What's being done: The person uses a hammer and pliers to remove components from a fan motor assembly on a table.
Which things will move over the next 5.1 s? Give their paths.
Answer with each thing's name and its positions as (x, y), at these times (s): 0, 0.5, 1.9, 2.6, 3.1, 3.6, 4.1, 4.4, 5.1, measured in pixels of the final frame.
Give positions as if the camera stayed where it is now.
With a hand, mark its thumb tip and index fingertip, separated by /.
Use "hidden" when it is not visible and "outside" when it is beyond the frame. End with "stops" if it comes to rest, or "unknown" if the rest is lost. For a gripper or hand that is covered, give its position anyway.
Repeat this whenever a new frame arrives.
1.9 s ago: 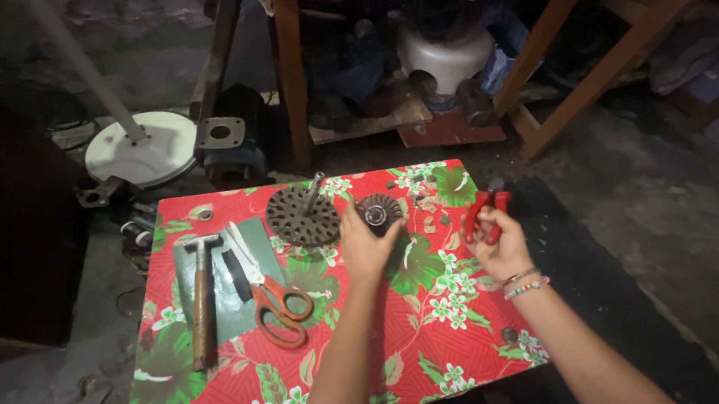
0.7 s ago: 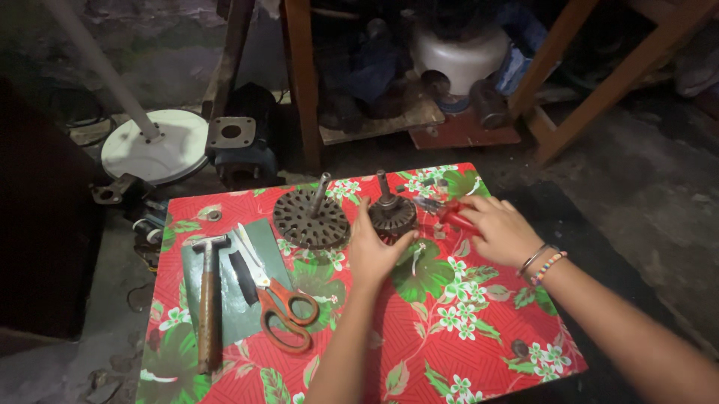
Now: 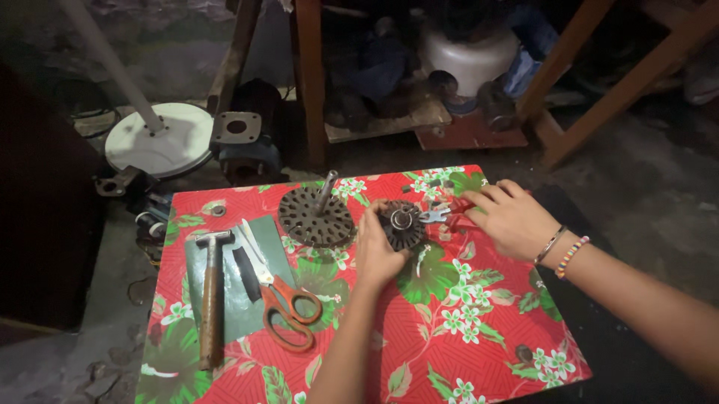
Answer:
red-handled pliers: (458, 209) (457, 210) (457, 210) (461, 232) (489, 208) (479, 233) (455, 235) (456, 234) (465, 230)
wooden-handled hammer: (211, 293) (211, 293) (211, 293) (211, 293) (211, 293) (211, 293) (211, 293) (208, 289) (202, 281)
left hand: (406, 249)/(381, 206) (405, 250)/(385, 208) (406, 252)/(394, 206) (404, 249)/(391, 209) (406, 251)/(390, 202) (406, 257)/(388, 196) (409, 265)/(359, 209) (270, 249)/(234, 202) (192, 247)/(201, 254)
right hand: (493, 233)/(469, 213) (487, 225)/(472, 209) (487, 225)/(474, 213) (494, 250)/(482, 235) (511, 233)/(500, 220) (499, 262)/(492, 234) (461, 268)/(466, 234) (463, 271)/(467, 237) (470, 265)/(468, 240)

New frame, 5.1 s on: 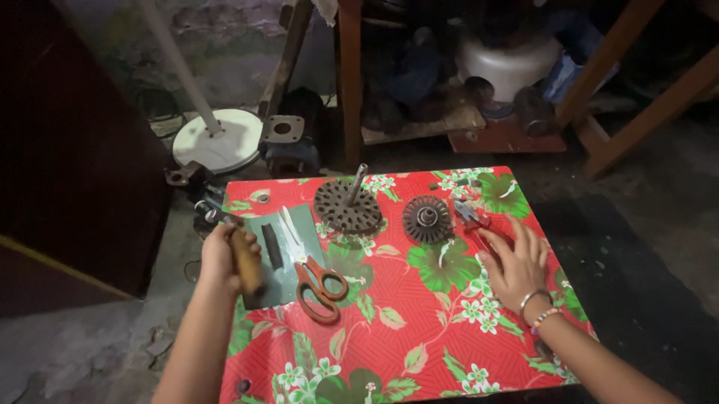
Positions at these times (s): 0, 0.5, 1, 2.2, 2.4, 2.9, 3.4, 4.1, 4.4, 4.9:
small slotted motor stator with shaft: (427, 219) (427, 219) (427, 219) (426, 217) (433, 221) (432, 222) (426, 230) (458, 245) (464, 251) (449, 245)
wooden-handled hammer: (240, 251) (364, 267) (454, 251) (538, 292) (541, 290) (544, 250) (539, 253) (539, 251) (523, 234) (524, 241)
left hand: (234, 224)/(241, 231) (360, 234)/(344, 232) (478, 264)/(448, 234) (422, 225)/(417, 195) (427, 221)/(432, 196) (447, 247)/(403, 204) (443, 242)/(410, 215) (456, 261)/(447, 221) (457, 266)/(452, 231) (452, 261)/(432, 221)
right hand: (481, 255)/(481, 232) (389, 341)/(376, 330) (435, 284)/(451, 262) (464, 252)/(469, 262) (469, 253)/(473, 262) (494, 244)/(501, 252) (475, 246)/(483, 259) (481, 250)/(484, 252) (482, 252)/(480, 240) (475, 253)/(471, 246)

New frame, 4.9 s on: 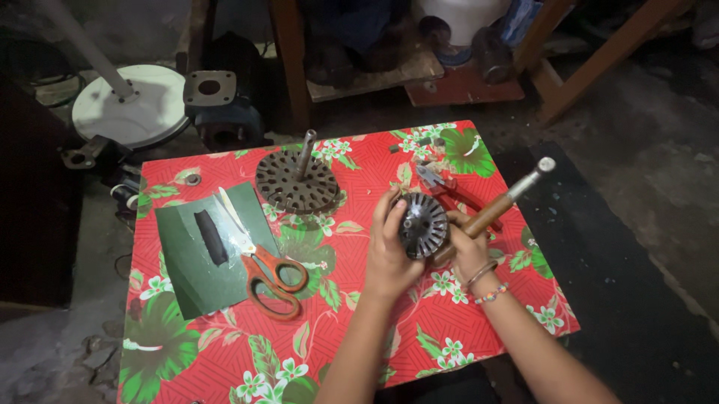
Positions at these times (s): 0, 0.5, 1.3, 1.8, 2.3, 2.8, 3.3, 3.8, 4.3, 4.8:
small slotted motor stator with shaft: (422, 226) (422, 224) (416, 222) (396, 217) (376, 209) (367, 207) (367, 207) (385, 215) (385, 222) (377, 211)
red-handled pliers: (447, 191) (447, 191) (447, 191) (447, 191) (447, 191) (447, 191) (447, 191) (447, 191) (446, 198) (435, 227)
wooden-handled hammer: (499, 206) (511, 222) (510, 227) (509, 239) (525, 238) (512, 232) (454, 204) (392, 212) stops
left hand: (426, 241)/(403, 201) (426, 241)/(423, 207) (423, 244)/(432, 217) (406, 228)/(397, 199) (367, 206)/(356, 186) (345, 204)/(364, 193) (345, 204)/(365, 193) (381, 215)/(362, 195) (395, 221)/(347, 195) (375, 206)/(335, 197)
right hand: (448, 223)/(442, 216) (445, 229)/(442, 215) (443, 228)/(438, 217) (441, 230)/(435, 222) (460, 221)/(459, 216) (441, 229)/(442, 225) (433, 235)/(440, 209) (447, 224)/(447, 198) (449, 223)/(461, 207) (445, 243)/(423, 251)

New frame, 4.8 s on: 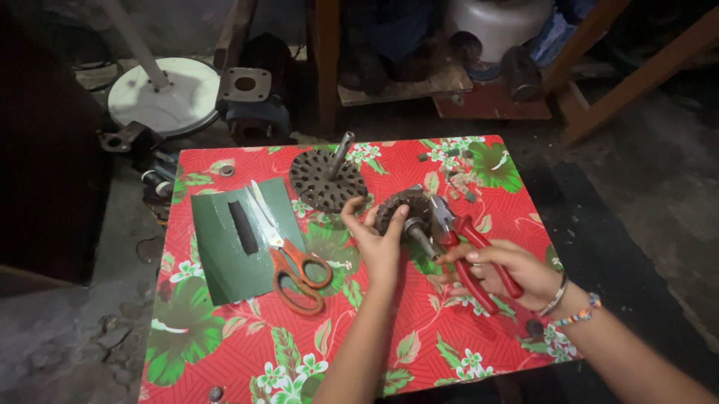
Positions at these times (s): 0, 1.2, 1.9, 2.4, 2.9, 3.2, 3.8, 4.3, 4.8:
small slotted motor stator with shaft: (406, 215) (408, 173) (408, 168) (407, 167) (407, 171) (408, 169) (408, 168) (413, 169) (408, 175)
red-handled pliers: (463, 236) (457, 176) (454, 169) (460, 179) (459, 181) (455, 179) (454, 176) (455, 176) (449, 171)
left hand: (404, 210)/(364, 198) (409, 165)/(394, 156) (409, 166)/(391, 154) (406, 161)/(392, 150) (407, 164)/(394, 153) (407, 163)/(394, 153) (406, 167)/(394, 154) (409, 172)/(397, 159) (409, 176)/(398, 161)
right hand: (473, 251)/(449, 258) (477, 180)/(448, 200) (472, 177)/(466, 182) (459, 190)/(453, 193) (470, 193)/(451, 197) (474, 195)/(447, 200) (470, 189)/(453, 197) (470, 190)/(460, 191) (450, 182)/(441, 180)

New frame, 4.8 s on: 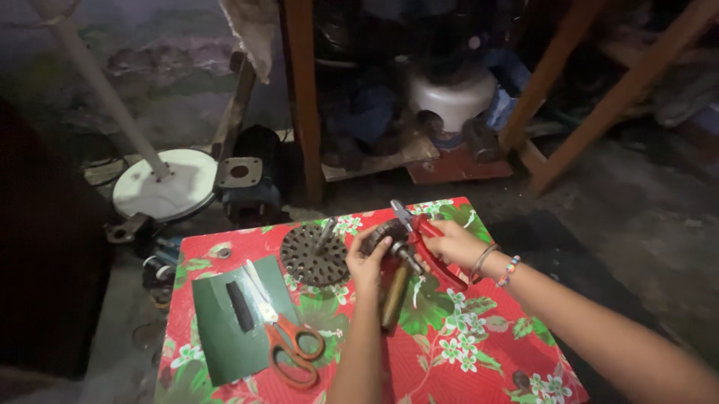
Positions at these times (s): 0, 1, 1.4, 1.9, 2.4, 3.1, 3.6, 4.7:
small slotted motor stator with shaft: (389, 239) (398, 255) (401, 256) (393, 252) (392, 253) (388, 253) (390, 253) (389, 245)
red-handled pliers: (421, 233) (429, 249) (445, 250) (441, 264) (438, 262) (438, 264) (438, 265) (433, 250)
left hand: (389, 239)/(378, 227) (391, 269)/(372, 227) (394, 267)/(388, 238) (390, 261)/(381, 242) (389, 262)/(380, 243) (386, 261)/(378, 242) (386, 261)/(378, 243) (382, 256)/(372, 238)
right hand: (423, 243)/(415, 242) (429, 270)/(429, 262) (449, 274)/(439, 270) (455, 279)/(436, 283) (454, 282)/(433, 282) (453, 283)/(434, 284) (451, 282)/(432, 283) (438, 273)/(434, 268)

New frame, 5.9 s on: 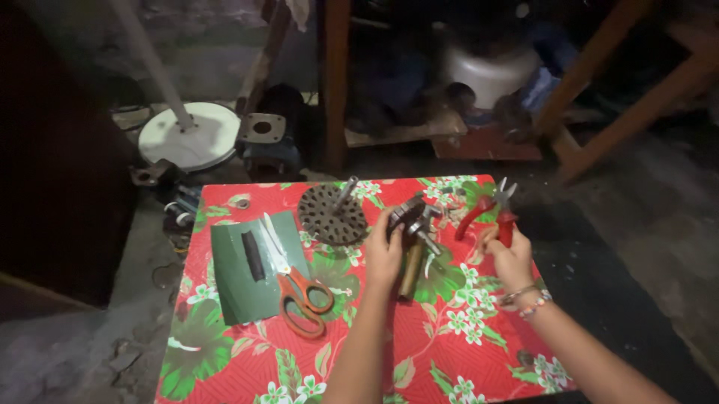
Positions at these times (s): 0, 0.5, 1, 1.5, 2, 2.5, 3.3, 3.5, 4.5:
red-handled pliers: (495, 209) (463, 203) (447, 234) (452, 233) (452, 231) (454, 225) (479, 212) (478, 231) (474, 239)
wooden-handled hammer: (415, 256) (415, 256) (415, 256) (415, 256) (415, 256) (415, 256) (415, 256) (415, 256) (446, 258)
left hand: (401, 226)/(395, 207) (400, 223)/(394, 205) (401, 223)/(394, 205) (400, 224)/(396, 205) (400, 225)/(395, 206) (401, 225)/(396, 204) (400, 227)/(397, 206) (399, 232)/(403, 207) (404, 240)/(418, 222)
right hand: (491, 242)/(491, 237) (466, 231)/(455, 223) (452, 259)/(446, 256) (460, 255)/(451, 253) (461, 253)/(453, 253) (462, 245)/(462, 241) (483, 237)/(486, 205) (479, 249)/(485, 228) (457, 270)/(452, 273)

